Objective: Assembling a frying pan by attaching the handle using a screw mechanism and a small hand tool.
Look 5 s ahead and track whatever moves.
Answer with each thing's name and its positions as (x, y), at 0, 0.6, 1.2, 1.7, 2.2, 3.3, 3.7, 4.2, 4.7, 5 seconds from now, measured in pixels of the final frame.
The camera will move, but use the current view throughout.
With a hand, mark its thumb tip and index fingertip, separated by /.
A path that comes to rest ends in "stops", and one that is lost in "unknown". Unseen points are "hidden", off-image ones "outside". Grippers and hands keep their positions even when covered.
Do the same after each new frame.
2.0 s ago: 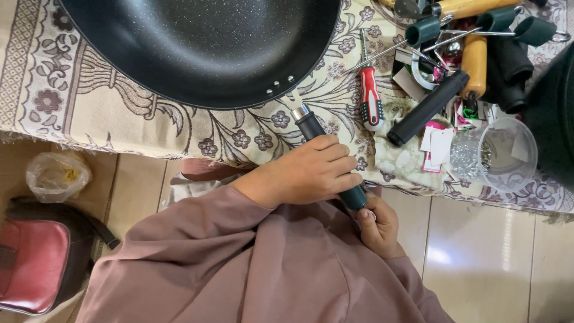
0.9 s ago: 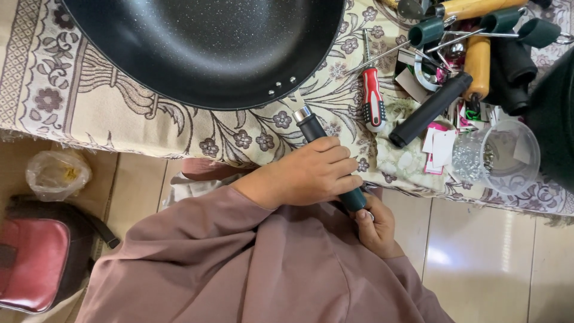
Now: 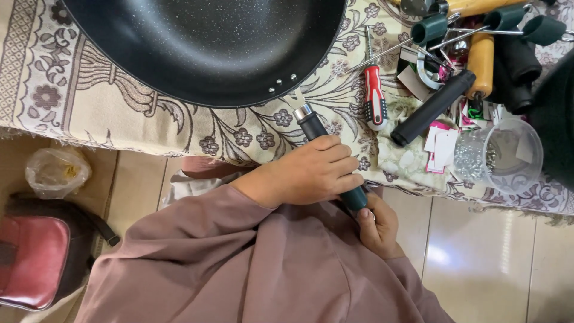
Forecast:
left hand: (339, 192)/(356, 175) (340, 193)/(356, 175) (337, 192)/(353, 175) (338, 193)/(354, 174) (343, 192)/(354, 172) (340, 192)/(354, 172) (337, 194)/(353, 173) (341, 197)/(357, 176) (347, 195)/(369, 179) (353, 207)/(375, 192)
right hand: (368, 209)/(356, 210) (369, 216)/(365, 205) (363, 211)/(358, 205) (378, 224)/(364, 202) (377, 208)/(362, 217) (365, 213)/(363, 213) (352, 236)/(368, 201) (377, 207)/(349, 227) (379, 206)/(365, 206) (378, 200)/(355, 224)

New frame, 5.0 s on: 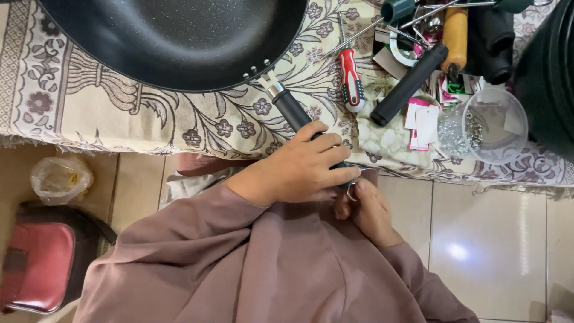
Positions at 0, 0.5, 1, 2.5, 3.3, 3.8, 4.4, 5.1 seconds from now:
left hand: (336, 190)/(353, 171) (336, 187)/(349, 168) (333, 189)/(345, 170) (330, 191)/(341, 170) stops
right hand: (361, 181)/(341, 208) (332, 200)/(349, 182) (353, 204)/(358, 177) (338, 205)/(344, 184) (346, 196)/(340, 191) (338, 212)/(343, 186) (352, 197)/(344, 182) (345, 202)/(344, 186)

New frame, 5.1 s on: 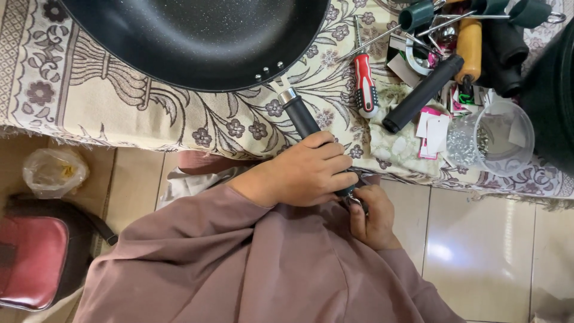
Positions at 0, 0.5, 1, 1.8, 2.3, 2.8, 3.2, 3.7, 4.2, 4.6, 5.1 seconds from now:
right hand: (354, 207)/(352, 190) (360, 199)/(351, 190) (346, 202)/(346, 189) (345, 198)/(340, 189) (345, 199)/(340, 190) (344, 199)/(340, 190) (342, 214)/(352, 188) (351, 192)/(342, 203) (336, 202)/(347, 190) (352, 195)/(340, 195) (331, 207)/(346, 189)

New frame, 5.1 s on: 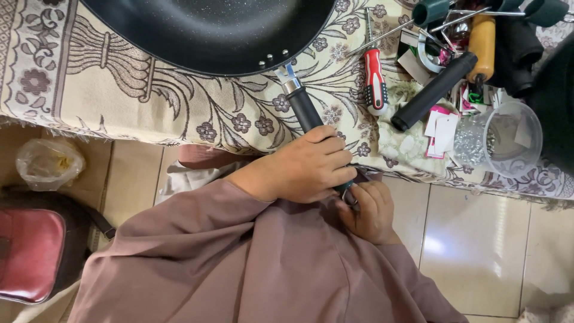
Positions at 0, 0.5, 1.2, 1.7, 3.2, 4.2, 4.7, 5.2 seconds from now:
black frying pan with handle: (207, 27) (209, 29) (210, 30) (210, 30) (209, 31) (215, 44) (214, 46) (209, 43)
left hand: (336, 189)/(347, 169) (335, 191)/(344, 171) (336, 190)/(343, 170) (336, 192)/(344, 171) (333, 191)/(341, 171) (329, 189)/(335, 173) (336, 187)/(336, 174) (343, 177)/(341, 168)
right hand: (335, 205)/(351, 186) (353, 186)/(335, 193) (359, 192)/(334, 199) (348, 204)/(332, 191) (349, 193)/(341, 196) (336, 190)/(333, 191) (337, 191)/(334, 191) (337, 204)/(353, 188)

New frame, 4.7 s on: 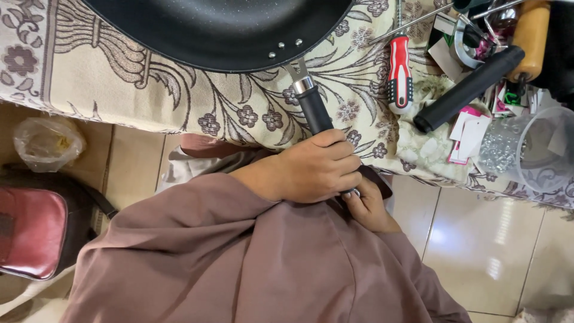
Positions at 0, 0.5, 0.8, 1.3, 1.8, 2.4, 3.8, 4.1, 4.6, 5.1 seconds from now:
right hand: (345, 190)/(342, 189) (345, 205)/(364, 189) (354, 199)/(356, 188) (350, 207)/(364, 181) (362, 184)/(350, 198) (345, 196)/(350, 188) (337, 193)/(339, 189) stops

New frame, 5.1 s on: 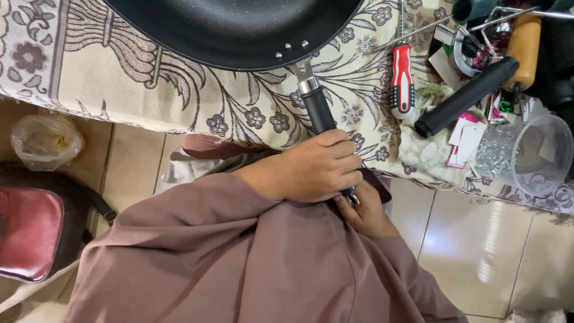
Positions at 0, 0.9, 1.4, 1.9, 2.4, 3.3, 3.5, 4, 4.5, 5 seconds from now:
right hand: (338, 195)/(340, 190) (339, 203)/(342, 194) (352, 211)/(353, 184) (350, 202)/(350, 194) (354, 197)/(353, 193) (342, 203)/(352, 191) (344, 201)/(350, 190) (340, 198)/(344, 189) stops

